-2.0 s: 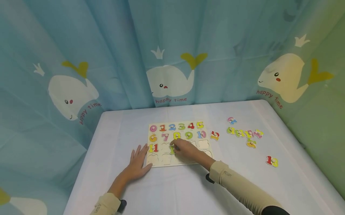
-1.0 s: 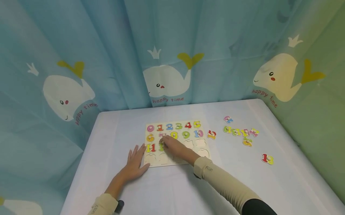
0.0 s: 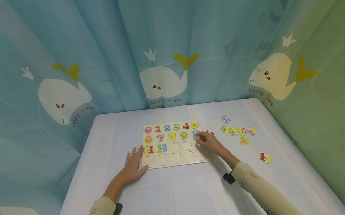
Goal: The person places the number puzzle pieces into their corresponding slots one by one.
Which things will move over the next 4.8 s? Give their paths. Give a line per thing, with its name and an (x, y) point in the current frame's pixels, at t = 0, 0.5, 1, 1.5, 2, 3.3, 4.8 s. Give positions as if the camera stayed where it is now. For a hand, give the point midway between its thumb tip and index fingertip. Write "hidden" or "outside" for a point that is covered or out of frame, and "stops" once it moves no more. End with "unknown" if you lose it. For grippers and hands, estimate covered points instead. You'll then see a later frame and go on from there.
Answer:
yellow and green number 13 piece: (234, 131) (234, 131) (234, 131) (234, 131) (234, 131) (198, 142) (172, 147)
right hand: (196, 139) (219, 135) (240, 133) (246, 133) (241, 132) (199, 138) (170, 145)

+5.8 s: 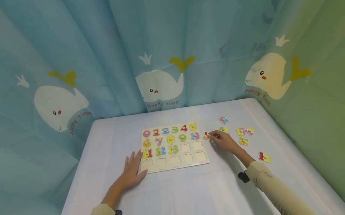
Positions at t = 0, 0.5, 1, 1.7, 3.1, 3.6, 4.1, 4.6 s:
pink and yellow number 14 piece: (250, 131) (250, 131) (250, 131) (250, 131) (250, 130) (247, 128) (203, 140) (185, 147)
right hand: (210, 136) (237, 132) (246, 140) (244, 140) (252, 131) (246, 127) (203, 138) (184, 144)

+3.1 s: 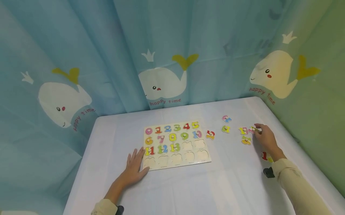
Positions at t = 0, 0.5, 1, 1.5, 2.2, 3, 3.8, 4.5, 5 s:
pink and yellow number 14 piece: (253, 130) (250, 127) (205, 139) (187, 146) stops
orange and red number 15 piece: (211, 135) (211, 135) (211, 135) (211, 135) (211, 135) (208, 134) (208, 136) (199, 144) (199, 144)
right hand: (255, 130) (249, 126) (206, 136) (186, 142) (186, 145) (207, 133) (207, 133) (197, 143) (206, 136)

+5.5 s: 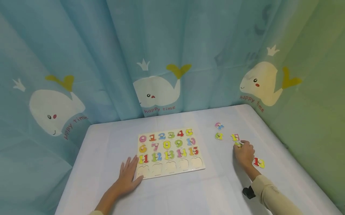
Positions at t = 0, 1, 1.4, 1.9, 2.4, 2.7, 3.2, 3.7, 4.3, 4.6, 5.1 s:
green and orange number 16 piece: (238, 145) (215, 143) (185, 151) (163, 161) (148, 168) (143, 170) stops
right hand: (239, 144) (214, 141) (185, 149) (162, 160) (147, 169) (142, 168) (140, 167) (149, 161) (170, 146) (182, 143) (209, 135)

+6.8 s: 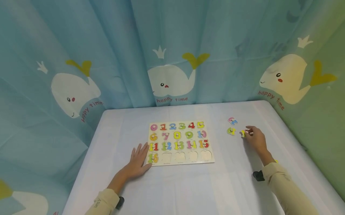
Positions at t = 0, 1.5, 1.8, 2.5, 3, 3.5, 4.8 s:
yellow and pink number 17 piece: (244, 133) (168, 157) stops
red and yellow number 18 piece: (277, 161) (277, 161) (277, 161) (277, 161) (277, 161) (271, 161) (182, 157)
right hand: (246, 131) (167, 157) (165, 157) (179, 152) (246, 150) (272, 162) (181, 156)

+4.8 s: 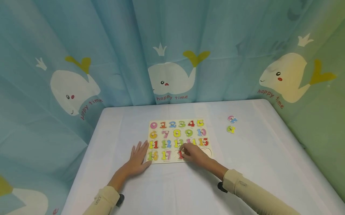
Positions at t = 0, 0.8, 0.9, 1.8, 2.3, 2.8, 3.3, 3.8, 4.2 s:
yellow and green number 19 piece: (231, 129) (231, 129) (231, 129) (231, 129) (219, 134) (193, 153) stops
right hand: (181, 154) (182, 149) (189, 145) (232, 128) (218, 133) (193, 150) (190, 149) (230, 124) (233, 118)

